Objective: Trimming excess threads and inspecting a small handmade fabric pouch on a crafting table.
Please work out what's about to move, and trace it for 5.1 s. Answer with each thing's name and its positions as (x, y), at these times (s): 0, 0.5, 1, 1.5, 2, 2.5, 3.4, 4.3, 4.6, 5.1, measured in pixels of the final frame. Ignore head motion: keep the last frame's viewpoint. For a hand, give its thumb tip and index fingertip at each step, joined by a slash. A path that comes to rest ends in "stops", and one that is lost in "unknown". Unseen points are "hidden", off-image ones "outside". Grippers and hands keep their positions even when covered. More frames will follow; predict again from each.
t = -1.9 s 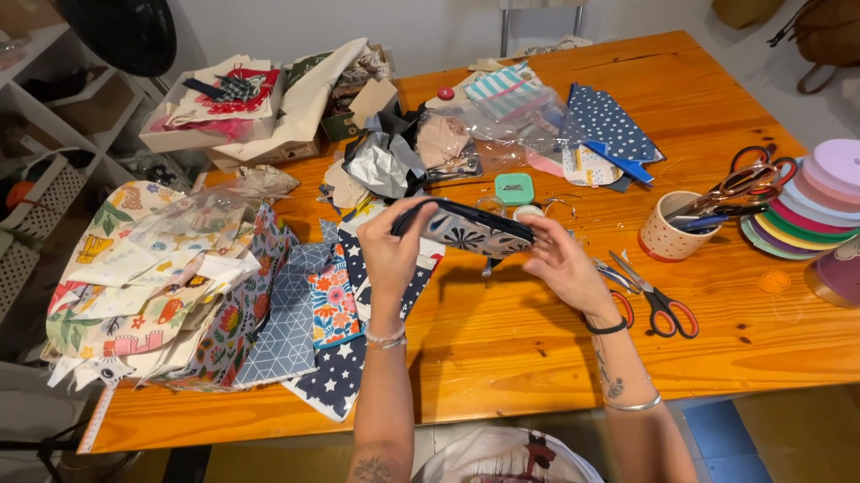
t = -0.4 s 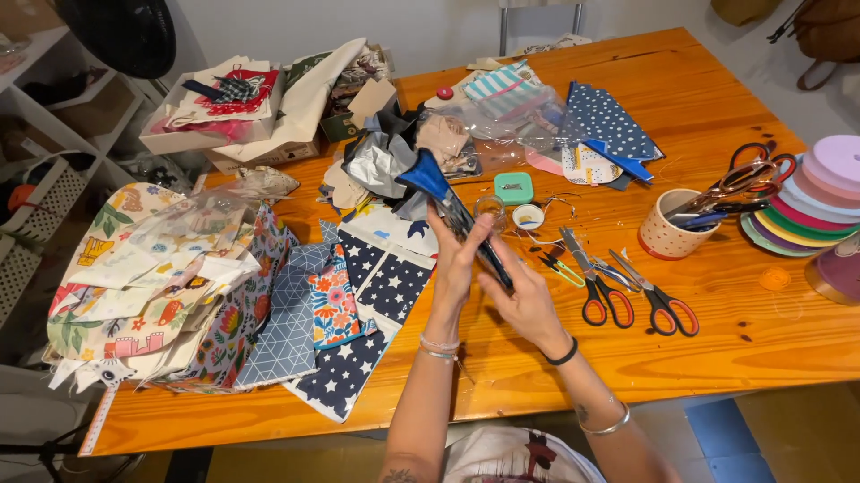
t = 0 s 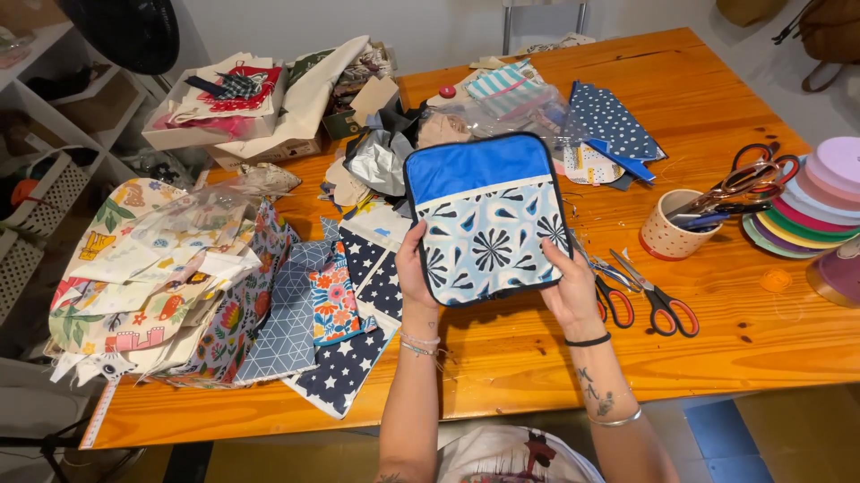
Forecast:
blue patterned fabric pouch: (486, 219) (483, 225) (470, 237) (484, 240) (516, 257) (523, 276) (506, 249) (516, 239) (498, 220) (490, 206)
scissors with black and red handles: (656, 295) (656, 295) (656, 295) (650, 292) (562, 207) (506, 220) (471, 217) hidden hidden hidden
left hand: (425, 221)/(451, 206) (427, 230)/(441, 222) (419, 241)/(442, 223) (433, 241)/(459, 224) (463, 243)/(487, 238) (462, 240)/(484, 240) (442, 233)/(467, 220) (516, 240)/(512, 240) (502, 223)/(502, 236) (518, 268)/(514, 250)
right hand: (545, 238)/(540, 226) (530, 253)/(535, 225) (565, 243)/(570, 230) (648, 304)/(670, 296) (579, 215)/(572, 196) (515, 212)/(507, 174) (550, 246)/(553, 208) (550, 208)/(542, 190) (517, 221)/(521, 207) (546, 219)/(537, 204)

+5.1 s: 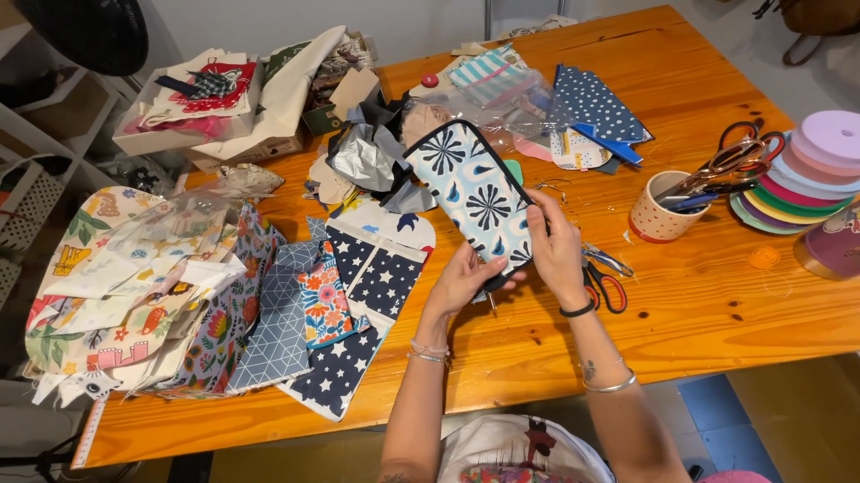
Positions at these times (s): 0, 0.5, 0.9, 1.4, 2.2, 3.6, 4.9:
blue patterned fabric pouch: (477, 199) (433, 201) (431, 200) (432, 200) (434, 202) (427, 215) (427, 214)
small green thread snips: (555, 258) (555, 258) hidden hidden hidden (517, 245) (516, 245)
left hand: (509, 260)/(503, 242) (469, 240)/(463, 234) (477, 226)/(472, 222) (484, 237)/(478, 241) (489, 237)/(479, 228) (489, 230)/(472, 220) (493, 225)/(474, 216)
right hand: (535, 209)/(525, 194) (487, 274)/(492, 254) (507, 247)/(508, 234) (505, 243)/(508, 243) (507, 248)/(508, 247) (503, 240)/(512, 232) (505, 237)/(508, 234)

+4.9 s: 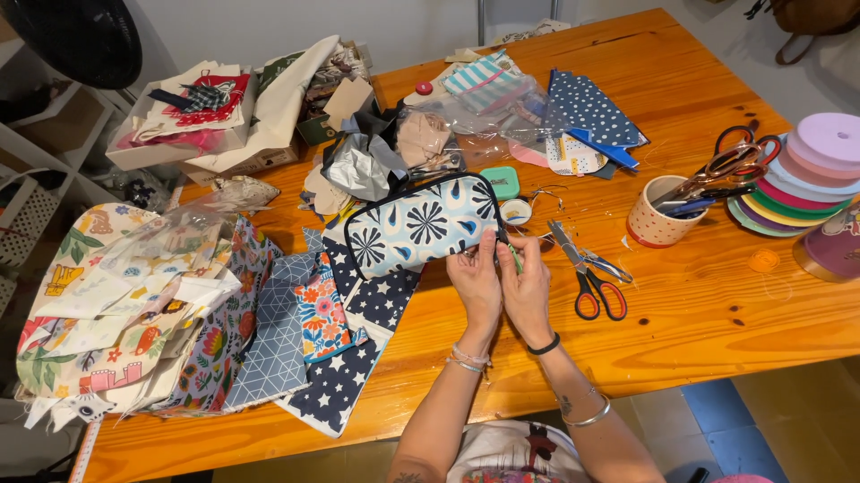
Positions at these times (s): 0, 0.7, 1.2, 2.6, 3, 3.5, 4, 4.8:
blue patterned fabric pouch: (423, 223) (427, 223) (423, 222) (430, 210) (469, 234) (485, 271) (490, 284) (469, 254)
scissors with black and red handles: hidden hidden hidden hidden hidden (469, 234) (534, 171) (606, 261)
small green thread snips: (513, 252) (518, 255) (527, 234) (557, 277) stops
left hand: (489, 233)/(471, 224) (493, 234)/(474, 224) (486, 231)/(467, 222) (431, 210)/(432, 196) (430, 216)/(459, 197) (448, 222)/(481, 222) (395, 239)/(427, 231) (439, 242)/(471, 223)
right hand: (502, 246)/(505, 242) (504, 247)/(508, 245) (530, 238)/(529, 232) (489, 304)/(480, 304) (507, 246)/(495, 223) (490, 228)/(461, 199) (582, 144)/(576, 132) (530, 297)/(535, 239)

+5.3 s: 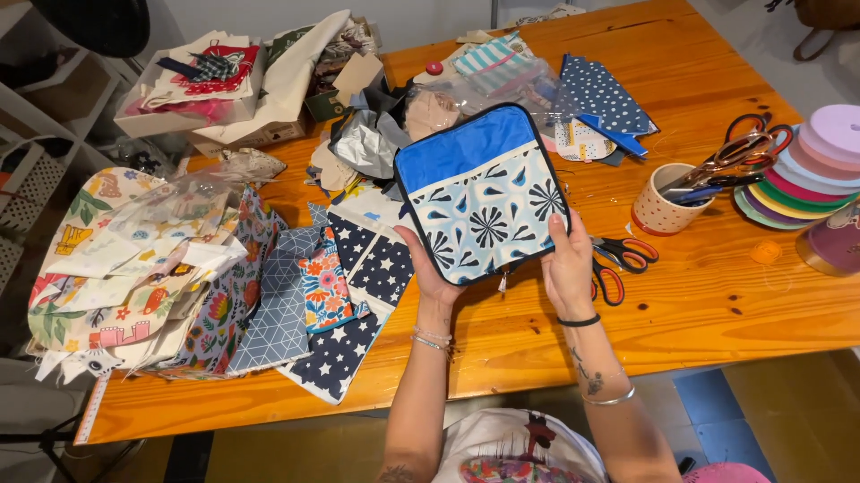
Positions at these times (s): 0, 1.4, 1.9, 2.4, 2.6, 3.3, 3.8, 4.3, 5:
left hand: (389, 227)/(447, 196) (463, 237)/(461, 206) (462, 232)/(469, 201) (440, 228)/(478, 197) (445, 227)/(488, 198) (449, 221)/(490, 196) (450, 221)/(494, 197) (454, 221)/(500, 203) (457, 224)/(490, 194)
right hand: (556, 215)/(550, 199) (484, 248)/(486, 247) (489, 252)/(487, 251) (502, 252)/(477, 254) (501, 253)/(478, 253) (490, 244)/(493, 245) (495, 241)/(497, 244) stops

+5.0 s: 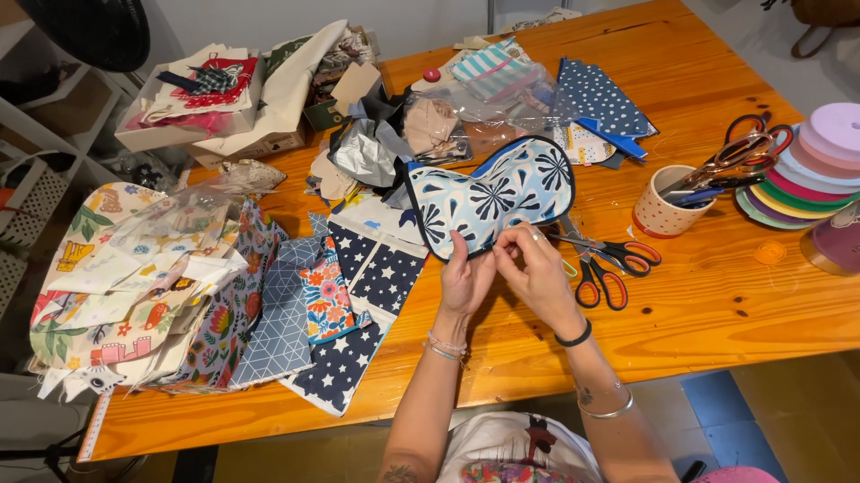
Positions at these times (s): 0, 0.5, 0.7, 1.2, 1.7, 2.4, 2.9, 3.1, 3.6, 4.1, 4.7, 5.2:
small green thread snips: (568, 268) (568, 268) (568, 268) (568, 268) (569, 229) (515, 244) (520, 245) (522, 247) (517, 249) (524, 248) stops
left hand: (457, 230)/(489, 200) (462, 233)/(495, 205) (455, 227)/(486, 195) (461, 232)/(456, 197) (470, 229)/(466, 196) (466, 221)/(489, 195) (468, 218)/(487, 188) (466, 216)/(480, 184) (463, 217)/(478, 185) (468, 218)/(478, 184) (474, 223)/(479, 189) (474, 223)/(477, 189)
right hand: (496, 248)/(500, 248) (493, 248)/(497, 247) (501, 248)/(505, 250) (598, 241)/(595, 235) (587, 243)/(586, 231) (511, 255)/(524, 245) (513, 250)/(526, 244) (517, 252)/(531, 245) stops

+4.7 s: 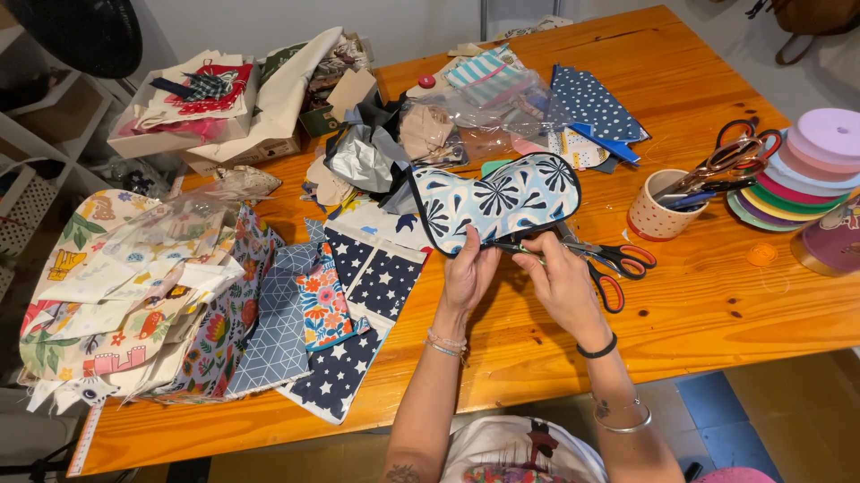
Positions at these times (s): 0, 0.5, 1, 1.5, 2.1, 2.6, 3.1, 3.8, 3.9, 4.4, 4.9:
blue patterned fabric pouch: (494, 201) (499, 202) (494, 204) (494, 201) (498, 203) (512, 210) stops
small green thread snips: (525, 251) (529, 249) (533, 248) (533, 252) (551, 245) (534, 245) (536, 243) (538, 240) (543, 238) (533, 237) (534, 238)
left hand: (471, 227)/(476, 194) (472, 228)/(474, 194) (469, 229)/(472, 196) (489, 242)/(495, 210) (477, 234)/(482, 201) (506, 231)/(487, 206) (510, 250)/(498, 213) stops
right hand: (518, 258)/(528, 253) (518, 257)/(529, 251) (527, 256)/(535, 251) (506, 253)/(511, 243) (533, 246)/(539, 236) (527, 252)/(530, 237) (531, 249)/(534, 236) (534, 246)/(536, 235) stops

